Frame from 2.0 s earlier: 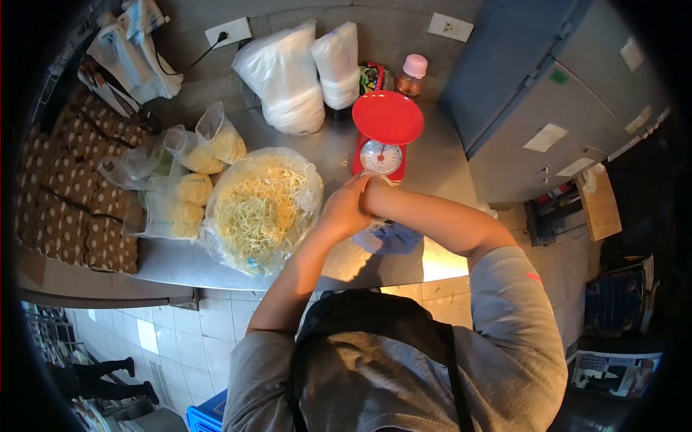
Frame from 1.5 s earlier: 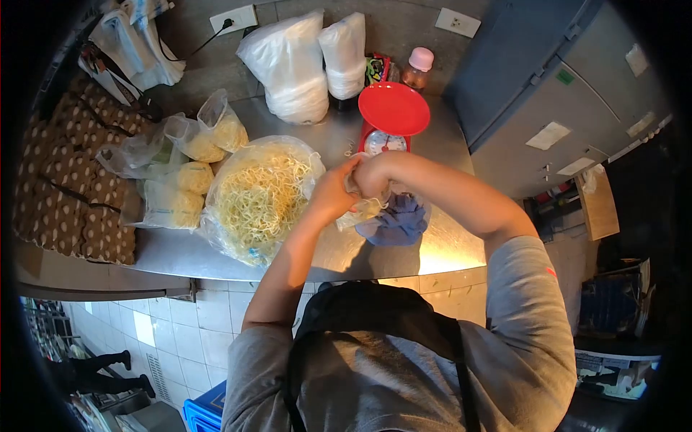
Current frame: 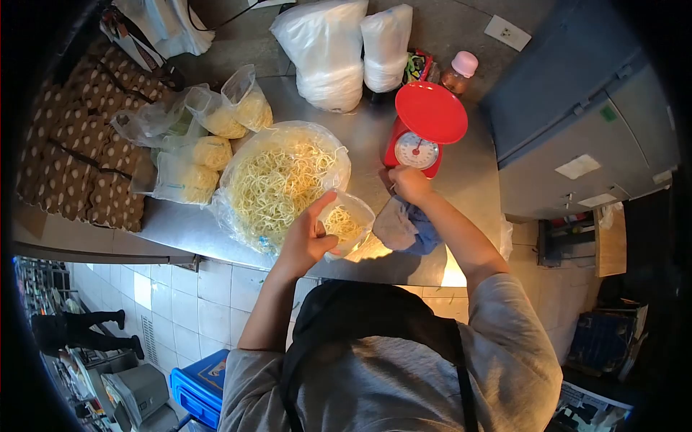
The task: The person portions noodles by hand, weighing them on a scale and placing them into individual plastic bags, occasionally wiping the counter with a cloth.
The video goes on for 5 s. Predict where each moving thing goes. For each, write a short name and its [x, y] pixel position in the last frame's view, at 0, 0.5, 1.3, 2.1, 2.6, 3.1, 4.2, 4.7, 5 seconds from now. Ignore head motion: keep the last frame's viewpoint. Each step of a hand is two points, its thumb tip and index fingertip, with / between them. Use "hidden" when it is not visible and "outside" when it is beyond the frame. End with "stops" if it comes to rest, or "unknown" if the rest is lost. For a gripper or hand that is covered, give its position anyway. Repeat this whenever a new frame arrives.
small clear plastic bag: [346, 224] [337, 231] [215, 132] [226, 130] stops
portion of yellow noodles: [342, 226] [341, 233] [221, 141] [231, 135] stops
portion of yellow noodles: hidden hidden hidden [281, 167] [274, 189] [254, 140] [255, 109] [346, 101] [384, 101]
left hand: [331, 242]/[331, 198] [327, 249]/[325, 201] [191, 129]/[189, 109] [268, 209]/[235, 182] [261, 212]/[232, 177] [266, 193]/[253, 179] [267, 191]/[255, 180] unknown
right hand: [395, 182]/[394, 178] [344, 223]/[337, 221] [377, 223]/[366, 219] [285, 159]/[270, 147] [286, 186]/[272, 177] [229, 111]/[215, 99] [222, 86]/[215, 57] unknown

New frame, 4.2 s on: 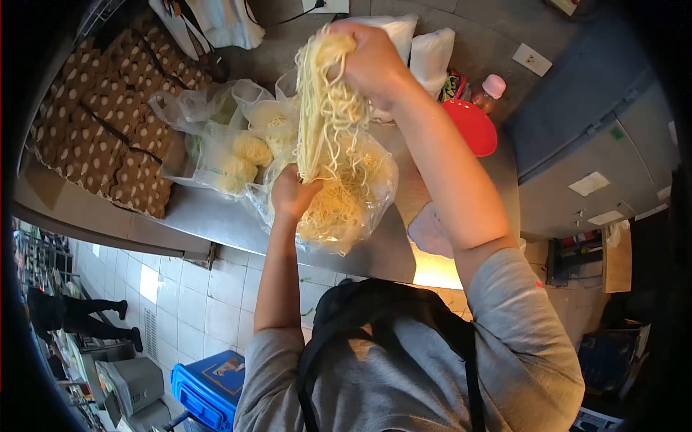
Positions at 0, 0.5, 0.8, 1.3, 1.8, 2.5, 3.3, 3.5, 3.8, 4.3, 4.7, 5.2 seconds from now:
portion of yellow noodles: [328, 103] [396, 109] [424, 114] [456, 122] [455, 125] [466, 130] stops
few noodle strands: hidden hidden hidden hidden hidden hidden [322, 175] [318, 160] [352, 98] [502, 59] [482, 107] hidden

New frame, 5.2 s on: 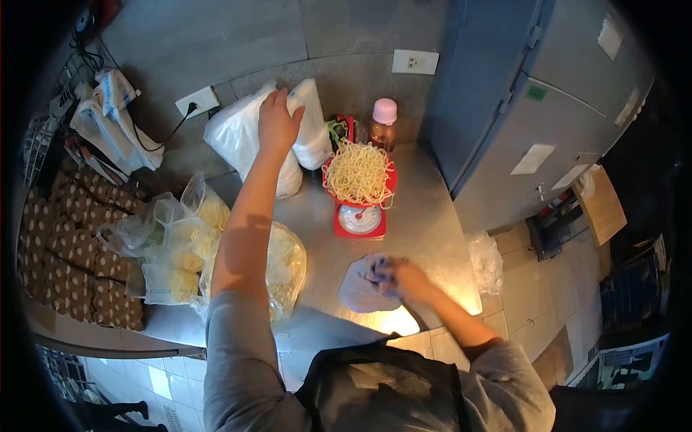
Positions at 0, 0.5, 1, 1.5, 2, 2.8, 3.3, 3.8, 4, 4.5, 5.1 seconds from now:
portion of yellow noodles: [358, 173] [358, 173] [358, 173] [358, 173] [358, 173] [358, 173] [358, 173] [358, 173] [358, 173] [350, 184] [359, 193]
small clear plastic bag: hidden hidden [294, 93] [393, 105] [350, 290] [371, 286] [359, 278] [340, 283] [337, 277] [356, 256] [366, 251]
left hand: [297, 107]/[284, 93] [291, 78]/[282, 75] [292, 84]/[287, 85] [382, 176]/[393, 165] [331, 290]/[321, 273] [366, 312]/[357, 314] [328, 296]/[330, 280] [320, 311]/[323, 293] [318, 298]/[323, 281] [356, 260]/[348, 231] [369, 227]/[367, 216]
right hand: [385, 284]/[383, 270] [387, 298]/[382, 285] [386, 299]/[381, 286] [432, 266]/[423, 232] [375, 294]/[362, 279] [400, 267]/[400, 253] [388, 271]/[388, 258] [385, 165]/[383, 160] [384, 134]/[382, 132] [357, 196]/[336, 171] [354, 205]/[357, 182]

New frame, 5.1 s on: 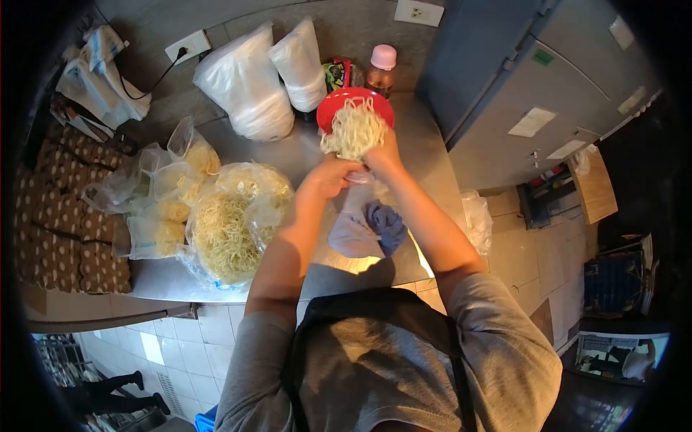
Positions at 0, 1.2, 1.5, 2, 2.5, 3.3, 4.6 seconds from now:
portion of yellow noodles: [355, 130] [348, 189] [340, 192] [340, 192] [294, 183] [204, 151] [204, 151]
small clear plastic bag: [359, 192] [351, 181] [343, 182] [343, 182] [296, 163] [203, 146] [203, 146]
left hand: [363, 166]/[362, 156] [336, 189]/[336, 156] [327, 189]/[323, 158] [332, 187]/[327, 159] [277, 143]/[274, 119] [209, 218]/[205, 204] [226, 230]/[211, 219]
right hand: [350, 141]/[353, 118] [351, 153]/[330, 150] [360, 154]/[358, 150] [328, 152]/[321, 148] [360, 139]/[353, 130] [233, 237]/[223, 223] [197, 203]/[182, 184]

